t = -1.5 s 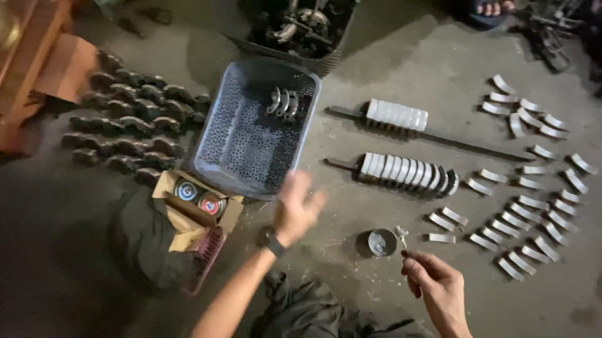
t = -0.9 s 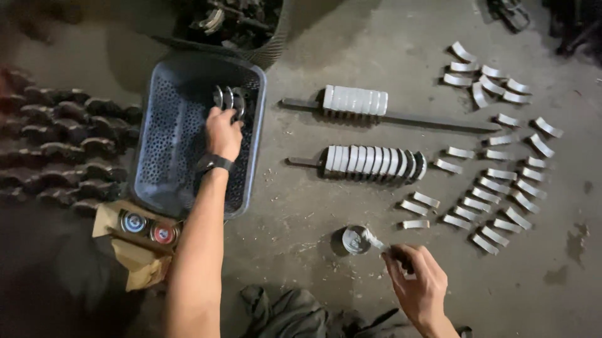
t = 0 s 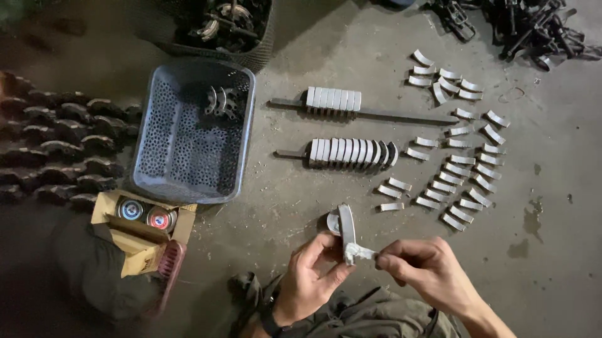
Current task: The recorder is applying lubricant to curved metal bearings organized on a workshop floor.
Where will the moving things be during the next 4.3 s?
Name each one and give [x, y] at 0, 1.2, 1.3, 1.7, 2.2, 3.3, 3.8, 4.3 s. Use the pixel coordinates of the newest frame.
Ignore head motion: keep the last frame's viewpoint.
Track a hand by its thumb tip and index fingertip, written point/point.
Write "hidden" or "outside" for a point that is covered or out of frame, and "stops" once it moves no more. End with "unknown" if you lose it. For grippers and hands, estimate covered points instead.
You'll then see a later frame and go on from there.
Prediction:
thin metal spatula: [369, 254] [374, 259] [375, 256] [380, 250] [412, 235] [373, 223] [355, 224] [378, 210]
curved metal bearing shoe: [346, 230] [352, 242] [353, 244] [358, 258] [346, 241] [301, 153] [311, 151] [311, 151]
curved metal bearing shoe: [213, 100] [213, 100] [213, 100] [213, 100] [213, 100] [213, 100] [207, 99] [249, 141]
left hand: [351, 265]/[346, 247] [352, 275]/[342, 257] [351, 276]/[343, 261] [350, 282]/[344, 266] [343, 275]/[345, 264] [295, 174]/[300, 163] [214, 121]/[212, 111] [252, 161]/[256, 157]
right hand: [383, 259]/[380, 267] [387, 270]/[385, 259] [389, 268]/[387, 256] [392, 258]/[392, 259] [417, 249]/[408, 244] [379, 236]/[375, 229] [362, 233]/[362, 224] [389, 219]/[391, 205]

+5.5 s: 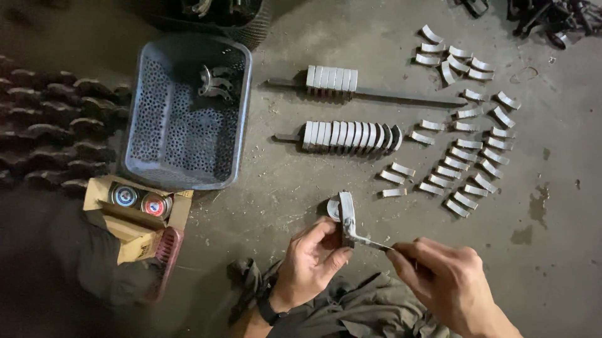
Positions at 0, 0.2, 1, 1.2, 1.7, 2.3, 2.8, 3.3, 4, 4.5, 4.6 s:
thin metal spatula: [373, 244] [374, 245] [382, 231] [382, 228] [384, 193] [371, 209] [359, 207] [371, 196] [371, 239] [386, 245] [382, 248]
curved metal bearing shoe: [347, 218] [351, 224] [362, 244] [363, 245] [339, 219] [293, 138] [301, 131] stops
curved metal bearing shoe: [206, 80] [206, 80] [206, 80] [206, 80] [206, 80] [206, 80] [206, 80] [222, 110] [360, 220] [355, 218] [360, 221]
left hand: [350, 250]/[345, 238] [354, 255]/[344, 241] [350, 268]/[345, 251] [351, 272]/[347, 255] [336, 247]/[342, 227] [289, 155]/[293, 147] [198, 91]/[187, 77] [228, 127]/[227, 128] [361, 254]/[356, 240] [355, 252]/[354, 235] [358, 256]/[353, 242]
right hand: [396, 255]/[396, 250] [385, 255]/[387, 245] [397, 236]/[392, 235] [397, 234]/[399, 247] [392, 213]/[391, 199] [378, 222]/[376, 211] [368, 217]/[366, 207] [378, 207]/[382, 193] [388, 244]/[383, 244] [410, 256]/[404, 245] [401, 261]/[401, 252]

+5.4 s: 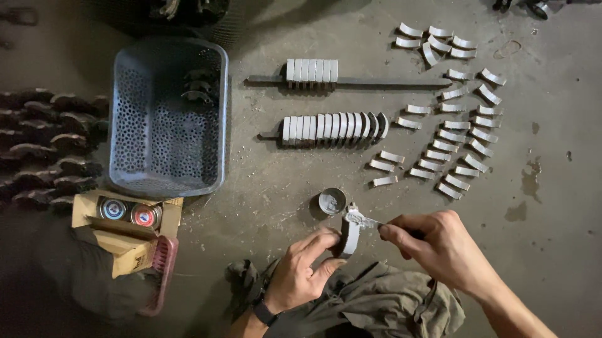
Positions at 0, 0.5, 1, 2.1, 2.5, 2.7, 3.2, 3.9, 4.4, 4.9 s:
thin metal spatula: [371, 223] [404, 198] [361, 218] [343, 208] [362, 187] [360, 210] [350, 226] [358, 239] [368, 223] [418, 195]
curved metal bearing shoe: [350, 233] [345, 228] [273, 129] stops
curved metal bearing shoe: [197, 96] [197, 96] [197, 96] [188, 103] [258, 179] [311, 203] [332, 215] [335, 221] [348, 236] [316, 193]
left hand: [343, 259]/[339, 241] [341, 254]/[335, 239] [271, 143]/[271, 136] [200, 108]/[195, 108] [255, 191]/[266, 189] [311, 235]/[313, 223] [334, 251]/[334, 238] [333, 255]/[332, 238] [336, 263]/[332, 246] [309, 215]/[314, 208]
right hand: [385, 228]/[384, 228] [407, 215]/[397, 222] [370, 225]/[362, 228] [350, 216]/[354, 209] [370, 197]/[373, 183] [379, 220]/[375, 221] [363, 232]/[364, 235] [372, 249]/[371, 241] [384, 228]/[381, 227] [425, 210]/[412, 219]

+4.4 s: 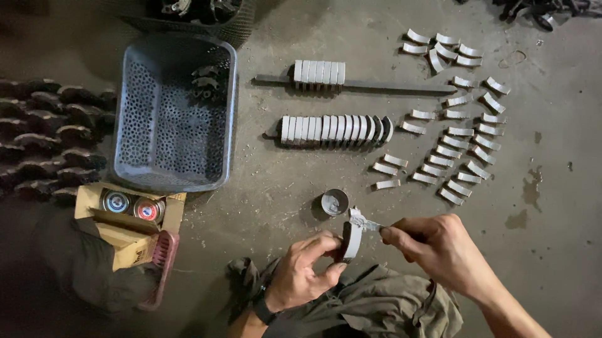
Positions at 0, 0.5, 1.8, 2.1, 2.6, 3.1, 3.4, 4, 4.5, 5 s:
thin metal spatula: [373, 225] [423, 199] [344, 206] [350, 205] [378, 197] [354, 224] [367, 218] [366, 229] [372, 220] [387, 210]
curved metal bearing shoe: [353, 238] [322, 193] [276, 124] stops
curved metal bearing shoe: [205, 82] [205, 82] [202, 80] [195, 80] [310, 184] [342, 208] [335, 204] [344, 212] [352, 227] [340, 215]
left hand: [340, 265]/[336, 248] [313, 215]/[318, 208] [219, 86]/[210, 93] [199, 90]/[200, 92] [319, 218]/[319, 207] [347, 243]/[340, 228] [342, 238]/[339, 226] [345, 247]/[335, 229] [343, 255]/[341, 238] [339, 249]/[345, 235]
right hand: [389, 231]/[385, 230] [430, 214]/[416, 223] [349, 214]/[353, 210] [355, 213]/[357, 209] [398, 203]/[395, 191] [367, 228]/[366, 231] [385, 228]/[383, 223] [382, 239]/[380, 228] [386, 224]/[383, 223] [398, 220]/[390, 225]

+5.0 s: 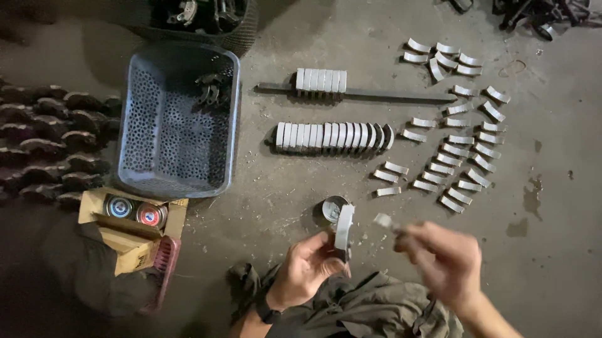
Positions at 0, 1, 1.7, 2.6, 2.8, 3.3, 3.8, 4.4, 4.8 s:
thin metal spatula: [391, 225] [499, 193] [364, 199] [386, 212] [385, 233] [377, 237] [378, 253] [387, 242] [406, 229]
curved metal bearing shoe: [343, 230] [408, 92] [419, 93] stops
curved metal bearing shoe: [204, 94] hidden [187, 84] [307, 190] [354, 220] [355, 232] [359, 233] [373, 252] [373, 255]
left hand: [342, 264]/[348, 249] [397, 112]/[389, 106] [197, 80]/[193, 82] [314, 230]/[312, 218] [356, 253]/[350, 240] [358, 266]/[353, 251] [361, 268]/[349, 254] [359, 280]/[350, 263] [361, 289]/[355, 272]
right hand: [402, 236]/[394, 240] [489, 204]/[489, 196] [376, 207]/[380, 195] [403, 223]/[402, 211] [409, 239]/[402, 241] [394, 247]/[390, 250] [394, 264]/[392, 253] [401, 246]/[400, 246] [413, 248]/[405, 260]

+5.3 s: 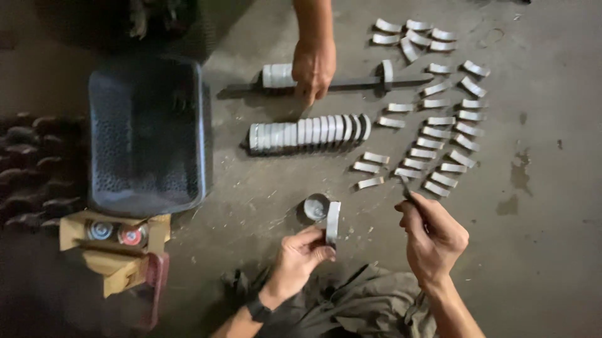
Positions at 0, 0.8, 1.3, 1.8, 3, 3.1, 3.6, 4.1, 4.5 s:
thin metal spatula: [408, 191] [437, 183] [400, 195] [333, 228] [313, 241] [316, 236] [328, 239] [323, 250] [319, 252]
small metal cup of grey paste: [316, 207] [316, 207] [316, 207] [313, 224] [293, 237] [296, 243] [297, 250] [301, 248] [302, 244]
curved metal bearing shoe: [332, 223] [373, 76] [372, 82] stops
left hand: [334, 252]/[337, 239] [367, 99]/[358, 94] [319, 231]/[306, 179] [322, 247]/[294, 212] [263, 217]/[295, 223] [264, 219]/[297, 225] [275, 227]/[304, 231] [280, 239]/[300, 219] [273, 235]/[298, 217]
right hand: [405, 203]/[403, 192] [435, 195]/[433, 187] [400, 213]/[413, 192] [355, 240]/[351, 230] [351, 257]/[336, 238] [349, 252]/[333, 230] [352, 258]/[351, 247] [338, 271]/[337, 254] [331, 263]/[332, 258]

